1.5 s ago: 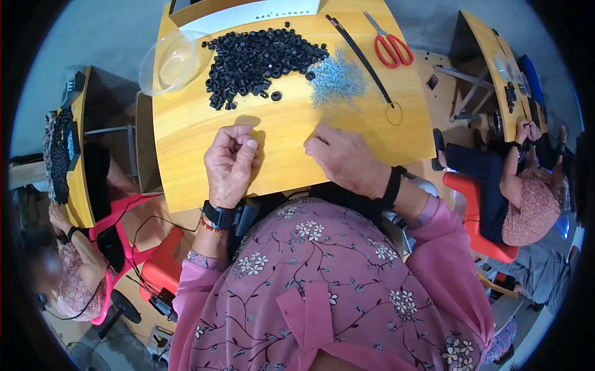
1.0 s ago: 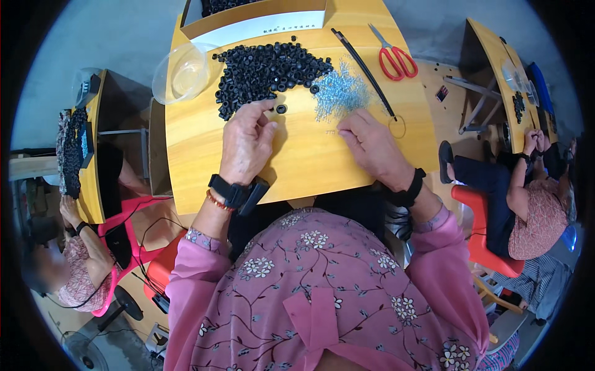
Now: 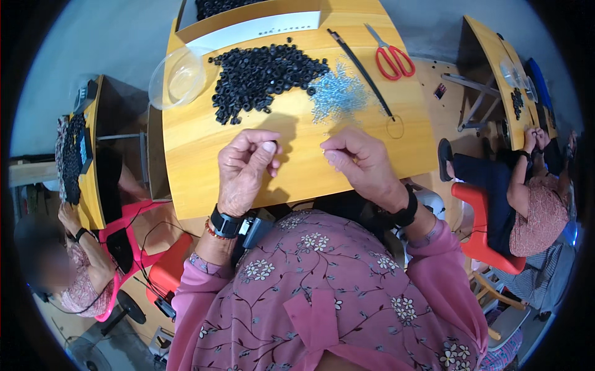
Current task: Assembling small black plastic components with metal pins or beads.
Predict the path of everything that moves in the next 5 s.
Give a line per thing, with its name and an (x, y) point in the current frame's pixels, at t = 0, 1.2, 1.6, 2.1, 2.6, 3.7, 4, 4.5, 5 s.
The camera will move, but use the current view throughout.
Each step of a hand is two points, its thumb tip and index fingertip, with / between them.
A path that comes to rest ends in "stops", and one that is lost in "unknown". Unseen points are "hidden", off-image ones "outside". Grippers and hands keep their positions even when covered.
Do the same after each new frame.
round black plastic cap: (276, 146) (260, 160) stops
small black plastic insert: (267, 110) (267, 110) (267, 110) (267, 110) (267, 110) (271, 118) (277, 144) (273, 146) (269, 150)
tiny metal pin: (324, 152) hidden hidden (264, 161) hidden hidden hidden hidden hidden
left hand: (269, 144)/(272, 136) (262, 165)/(261, 154) stops
right hand: (332, 153)/(327, 150) (275, 161)/(260, 156) (270, 161)/(258, 156) (272, 161)/(270, 159) (268, 163)/(263, 160) (275, 120)/(274, 110) (280, 151)/(274, 142) (279, 145)/(276, 138) (274, 150)/(271, 144)

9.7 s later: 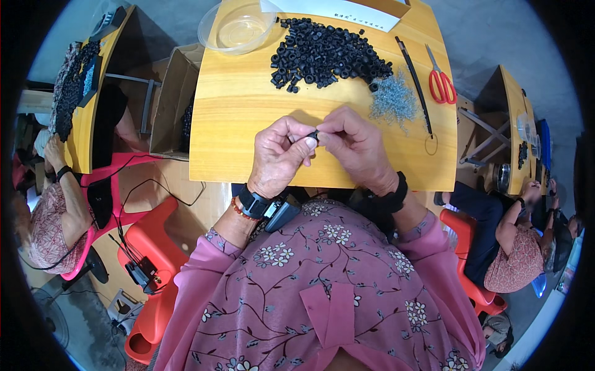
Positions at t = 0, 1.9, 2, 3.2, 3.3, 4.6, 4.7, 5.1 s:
left hand: (313, 139)/(313, 134) (315, 142)/(315, 134) (315, 142)/(315, 134) (310, 136)/(310, 133) (309, 137)/(310, 133) (310, 134)/(313, 137) (310, 134)/(313, 137) (304, 129)/(309, 130)
right hand: (324, 136)/(325, 131) (327, 138)/(323, 134) (327, 138)/(323, 133) (325, 144)/(314, 127) (324, 145)/(314, 126) (313, 151)/(319, 134) (314, 150)/(318, 129) (313, 146)/(318, 127)

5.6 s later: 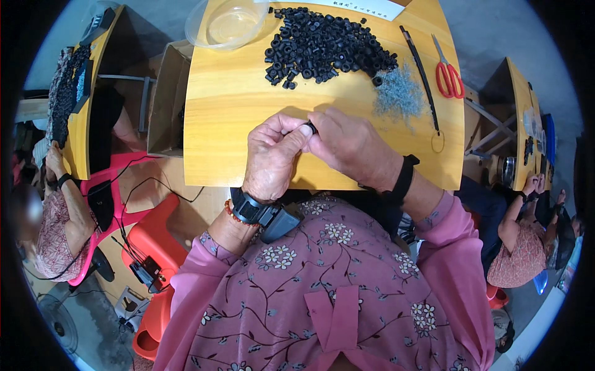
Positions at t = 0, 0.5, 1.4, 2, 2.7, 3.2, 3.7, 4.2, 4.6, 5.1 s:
right hand: (311, 145)/(316, 126) (320, 134)/(323, 129) (323, 132)/(327, 129) (314, 140)/(317, 125) (317, 142)/(318, 125) (324, 136)/(316, 125) (328, 135)/(322, 130) (326, 143)/(322, 134) (314, 145)/(319, 126) (310, 144)/(319, 129)

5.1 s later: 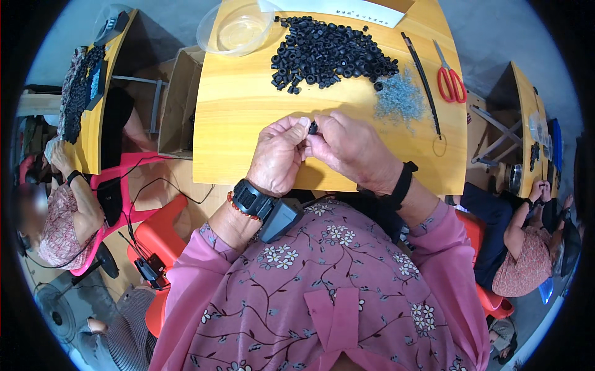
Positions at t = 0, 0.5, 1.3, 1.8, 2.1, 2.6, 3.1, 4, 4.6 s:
round black plastic cap: (312, 128) (322, 125) (317, 129) (313, 125) (312, 124) (312, 127) (312, 123) (309, 120) (302, 118)
left hand: (303, 121)/(311, 127) (308, 121)/(316, 119) (320, 136)/(318, 127) (315, 131)/(313, 125) (314, 132)/(314, 125) (314, 131)/(312, 127) (311, 133)/(312, 128) (312, 128)/(312, 123) (306, 124)/(305, 117)
right hand: (312, 145)/(321, 131) (326, 138)/(324, 131) (330, 125)/(319, 146) (326, 121)/(316, 147) (325, 117)/(317, 147) (323, 120)/(317, 148) (315, 125)/(312, 149) (321, 127)/(312, 142) (318, 125)/(312, 140)

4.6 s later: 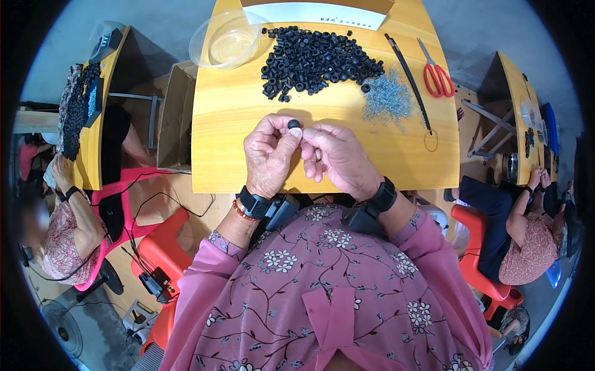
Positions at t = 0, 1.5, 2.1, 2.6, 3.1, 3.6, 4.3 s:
red-handled scissors: (435, 71) (435, 71) (435, 71) (440, 72) (427, 71) (394, 102) (353, 153)
round black plastic cap: (294, 124) (296, 115) (306, 117) (315, 119) (305, 115) (306, 125) (292, 127)
left hand: (298, 130)/(297, 124) (300, 121)/(295, 118) (309, 124)/(308, 119) (315, 124)/(315, 120) (306, 120)/(307, 115) (305, 128)/(309, 120) (292, 131)/(294, 126)
right hand: (310, 130)/(305, 145) (315, 137)/(312, 128) (341, 125)/(343, 123) (435, 83)/(436, 79) (437, 81)/(438, 80) (410, 122)/(386, 87) (358, 179)/(356, 135)

